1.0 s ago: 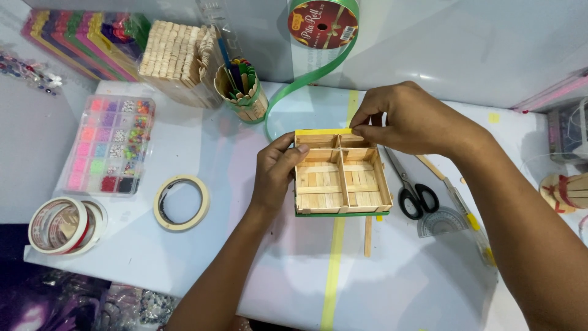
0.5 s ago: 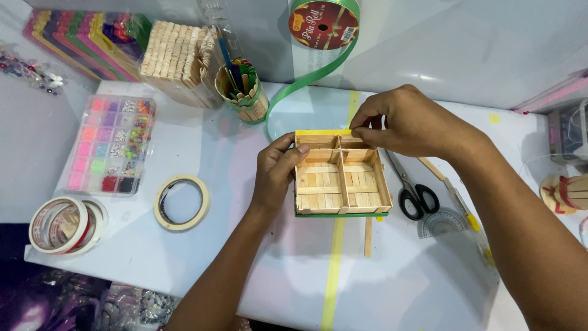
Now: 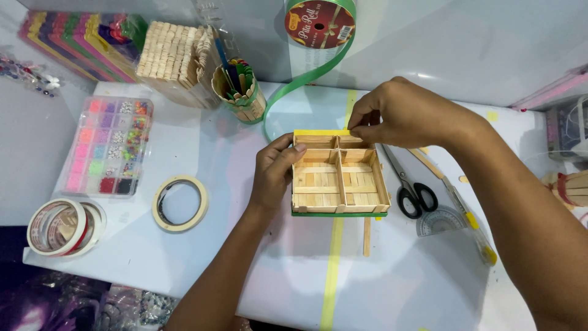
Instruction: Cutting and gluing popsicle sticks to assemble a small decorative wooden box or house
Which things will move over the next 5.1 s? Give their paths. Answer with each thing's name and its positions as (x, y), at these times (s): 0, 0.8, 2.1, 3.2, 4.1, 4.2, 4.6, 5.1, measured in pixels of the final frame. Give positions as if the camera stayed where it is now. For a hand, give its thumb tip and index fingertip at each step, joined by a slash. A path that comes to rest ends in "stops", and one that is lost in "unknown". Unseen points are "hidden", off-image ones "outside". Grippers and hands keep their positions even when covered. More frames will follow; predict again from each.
wooden popsicle-stick box with compartments: (338, 175) (340, 175) (333, 187) (334, 186) (340, 186) stops
yellow popsicle stick trim: (327, 132) (327, 132) (329, 151) (327, 152) (339, 152) stops
left hand: (303, 146)/(313, 134) (306, 147)/(314, 134) (300, 146)/(308, 146) stops
right hand: (359, 135)/(351, 131) (358, 135)/(352, 129) (356, 157)/(357, 153) (354, 155)/(351, 152) (382, 153)/(372, 148) (382, 155)/(373, 150) (380, 152)/(371, 150) (379, 151)/(371, 151)

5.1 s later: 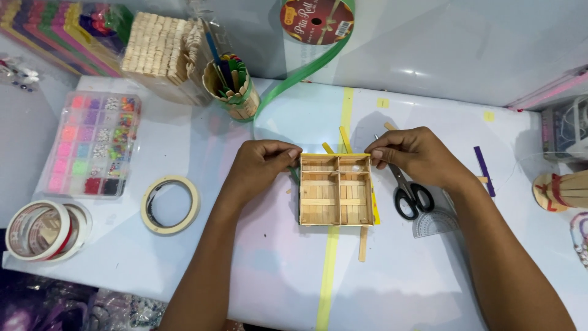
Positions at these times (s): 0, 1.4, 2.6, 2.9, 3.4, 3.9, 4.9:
wooden popsicle-stick box with compartments: (336, 189) (337, 191) (337, 191) (336, 191) (317, 190) (309, 193) (316, 176)
yellow popsicle stick trim: (335, 154) (336, 155) (337, 156) (339, 158) (335, 171) (341, 200) (333, 204)
left hand: (298, 151)/(301, 149) (314, 182)/(291, 155) (310, 186)/(289, 149) (300, 183)/(281, 142) (288, 168)/(276, 128) (321, 158)/(337, 107) (291, 151)/(297, 133)
right hand: (375, 153)/(367, 153) (372, 182)/(374, 152) (372, 185)/(380, 149) (373, 195)/(389, 152) (373, 204)/(387, 158) (373, 197)/(375, 163) (448, 147)/(444, 139)

